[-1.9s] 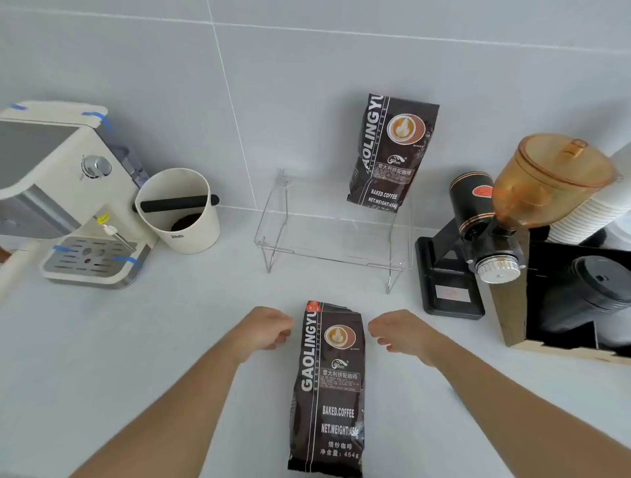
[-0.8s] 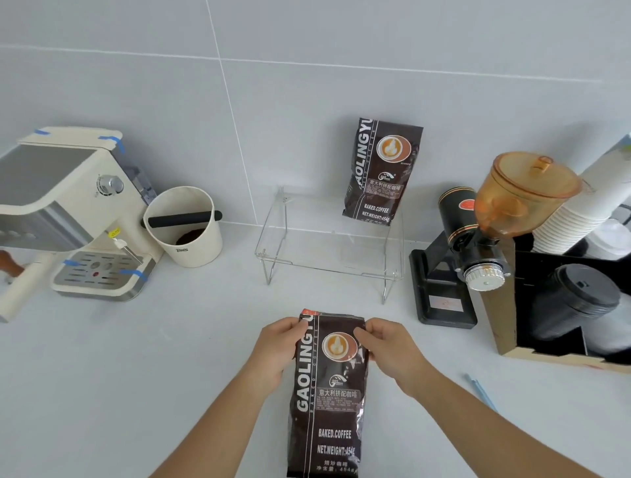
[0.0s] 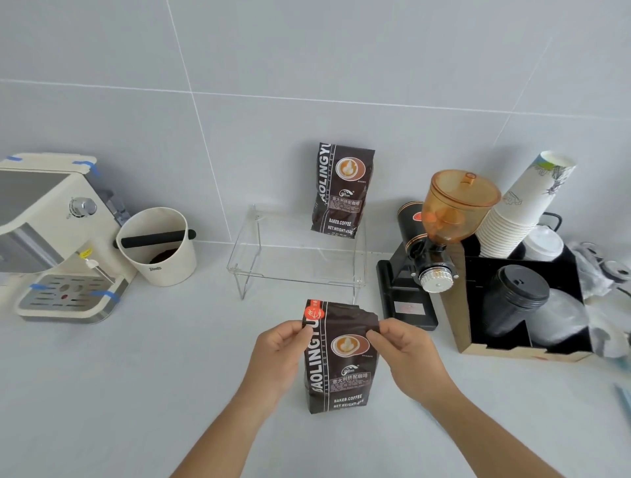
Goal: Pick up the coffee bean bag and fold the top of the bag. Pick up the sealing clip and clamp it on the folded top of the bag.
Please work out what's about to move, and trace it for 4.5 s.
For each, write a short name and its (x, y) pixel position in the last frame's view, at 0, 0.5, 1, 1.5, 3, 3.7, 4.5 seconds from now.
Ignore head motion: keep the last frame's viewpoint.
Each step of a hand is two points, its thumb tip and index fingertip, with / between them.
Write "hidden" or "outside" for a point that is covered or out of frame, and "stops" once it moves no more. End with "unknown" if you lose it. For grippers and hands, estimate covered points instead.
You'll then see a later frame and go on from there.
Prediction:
dark brown coffee bean bag: (340, 359) (340, 358) (339, 362) (339, 366) (341, 374) stops
light blue sealing clip: (417, 385) (417, 385) (417, 385) (417, 385) (417, 385) (417, 385) (457, 423)
left hand: (310, 329)/(323, 332) (307, 307)/(319, 316) (312, 306)/(319, 324) (316, 330)/(315, 308) (316, 342)/(323, 342) (313, 340)/(321, 337) (309, 339)/(319, 336)
right hand: (369, 334)/(363, 340) (368, 317)/(368, 307) (369, 321)/(358, 313) (352, 326)/(345, 321) (348, 325)/(351, 346) (375, 342)/(364, 341) (476, 430)/(470, 421)

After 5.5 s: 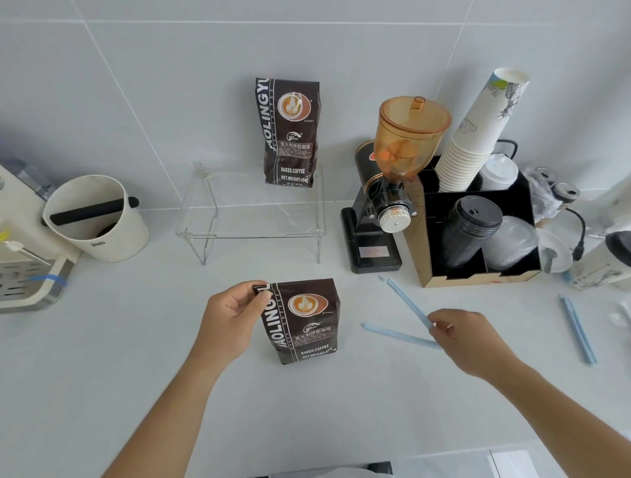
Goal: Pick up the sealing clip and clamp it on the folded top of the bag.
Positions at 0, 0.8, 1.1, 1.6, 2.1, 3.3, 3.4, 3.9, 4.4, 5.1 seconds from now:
light blue sealing clip: (405, 321) (321, 282) (306, 285) (298, 297) (292, 291) (289, 282) (287, 282) (286, 285) stops
left hand: (264, 294)/(273, 288) (263, 293)/(276, 285) (264, 295)/(274, 284) (264, 293)/(263, 267) (263, 292)/(265, 279) (235, 275)/(263, 274) (232, 274)/(260, 274) (252, 298)/(258, 284) (251, 298)/(254, 287) (249, 300)/(257, 292)
right hand: (435, 330)/(431, 335) (358, 276)/(351, 278) (342, 273)/(334, 276) (332, 270)/(320, 274) (325, 270)/(314, 279) (331, 288)/(323, 274) (332, 288)/(323, 274) (333, 286)/(326, 271) (333, 289)/(329, 276) (329, 296)/(321, 273)

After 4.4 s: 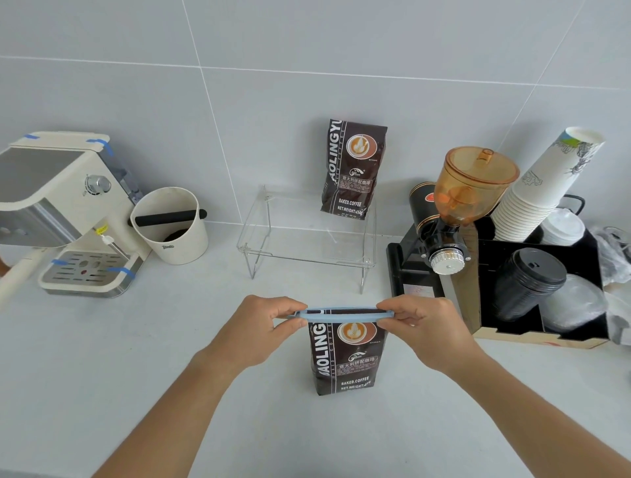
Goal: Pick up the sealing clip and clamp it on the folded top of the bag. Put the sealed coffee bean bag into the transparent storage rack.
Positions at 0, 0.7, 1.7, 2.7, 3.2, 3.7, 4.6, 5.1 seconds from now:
dark brown coffee bean bag: (347, 352) (346, 351) (344, 343) (319, 286) (281, 219) (270, 174) (284, 170) (286, 168)
light blue sealing clip: (342, 315) (341, 315) (337, 301) (310, 233) (271, 160) (267, 118) (281, 132) (285, 124)
left hand: (303, 318)/(306, 307) (300, 319)/(311, 313) (326, 376)/(320, 331) (302, 317)/(290, 284) (258, 246)/(252, 218) (251, 195)/(254, 176) (270, 184)/(269, 163) (271, 190)/(268, 158)
right hand: (382, 322)/(378, 309) (376, 329)/(372, 304) (368, 363)/(363, 320) (339, 316)/(340, 273) (301, 249)/(305, 211) (286, 203)/(289, 167) (293, 192)/(298, 162) (300, 191)/(302, 161)

